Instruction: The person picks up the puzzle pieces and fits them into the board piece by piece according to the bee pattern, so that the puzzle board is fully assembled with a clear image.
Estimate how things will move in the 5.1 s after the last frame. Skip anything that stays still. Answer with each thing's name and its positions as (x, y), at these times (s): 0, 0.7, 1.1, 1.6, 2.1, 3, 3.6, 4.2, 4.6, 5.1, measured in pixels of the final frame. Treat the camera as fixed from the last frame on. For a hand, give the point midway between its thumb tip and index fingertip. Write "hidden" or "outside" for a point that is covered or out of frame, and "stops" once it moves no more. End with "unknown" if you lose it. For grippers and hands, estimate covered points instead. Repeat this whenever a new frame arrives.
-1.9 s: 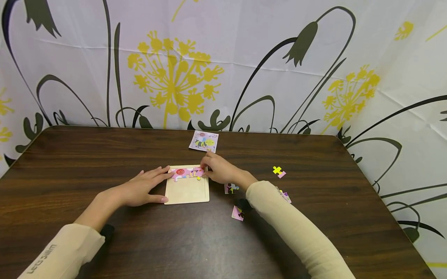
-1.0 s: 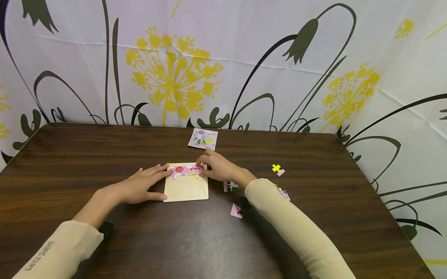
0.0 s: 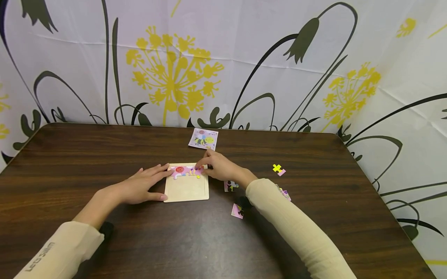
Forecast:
pink edge puzzle piece with white wing and bee tail: (230, 186) (230, 186) (230, 186) (230, 186) (231, 186) (231, 186) (231, 186) (231, 183) (229, 181) (223, 174)
right hand: (191, 170) (196, 167) (213, 174) (224, 186) (223, 186) (224, 186) (224, 186) (224, 183) (222, 181) (216, 175)

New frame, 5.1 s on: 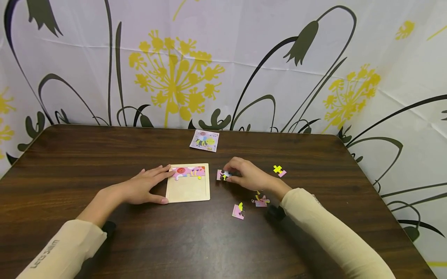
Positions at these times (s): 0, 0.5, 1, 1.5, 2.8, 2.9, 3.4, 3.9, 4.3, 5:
pink edge puzzle piece with white wing and bee tail: (223, 175) (208, 173) (189, 177) (179, 179) (177, 182) stops
right hand: (217, 175) (202, 173) (184, 176) (175, 179) (172, 181) (172, 182) (174, 182) (175, 184) (175, 184) (188, 175)

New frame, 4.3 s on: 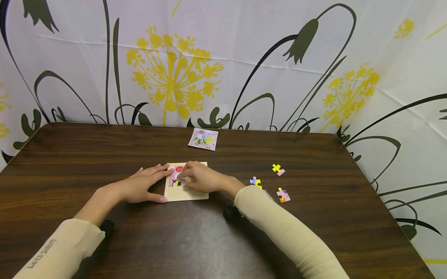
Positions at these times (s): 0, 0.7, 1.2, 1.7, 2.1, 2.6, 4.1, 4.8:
right hand: (173, 183) (187, 174) (207, 174) (230, 174) (247, 178) (250, 183) stops

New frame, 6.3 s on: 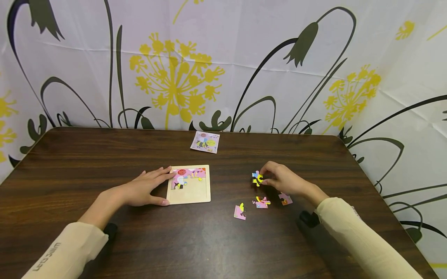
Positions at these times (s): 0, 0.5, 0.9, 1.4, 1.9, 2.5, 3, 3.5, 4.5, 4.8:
blue, yellow and black center puzzle piece: (258, 178) (252, 173) (244, 170) (231, 167) (214, 170) (195, 177) (189, 182) stops
right hand: (252, 179) (247, 174) (239, 171) (225, 168) (210, 171) (192, 176) (185, 181) stops

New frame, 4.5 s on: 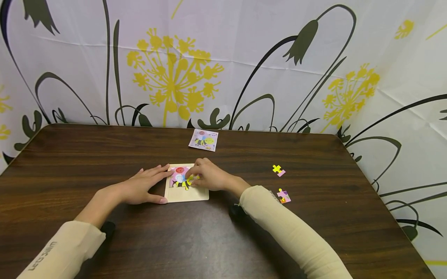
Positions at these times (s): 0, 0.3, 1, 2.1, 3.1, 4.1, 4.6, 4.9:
right hand: (181, 181) (181, 182) (182, 181) (197, 176) (248, 169) (270, 169) stops

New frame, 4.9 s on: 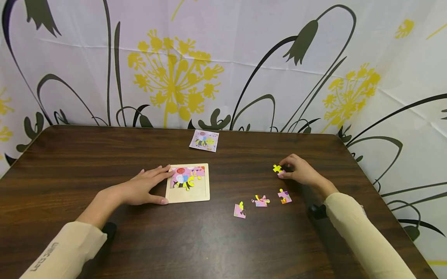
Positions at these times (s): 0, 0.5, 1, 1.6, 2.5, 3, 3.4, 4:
yellow and pink puzzle piece with bee face: (279, 169) (279, 168) (278, 168) (278, 170) (279, 169) (278, 167) (271, 164) (253, 163)
right hand: (270, 170) (273, 170) (272, 170) (272, 171) (274, 170) (271, 168) (265, 165) (248, 164)

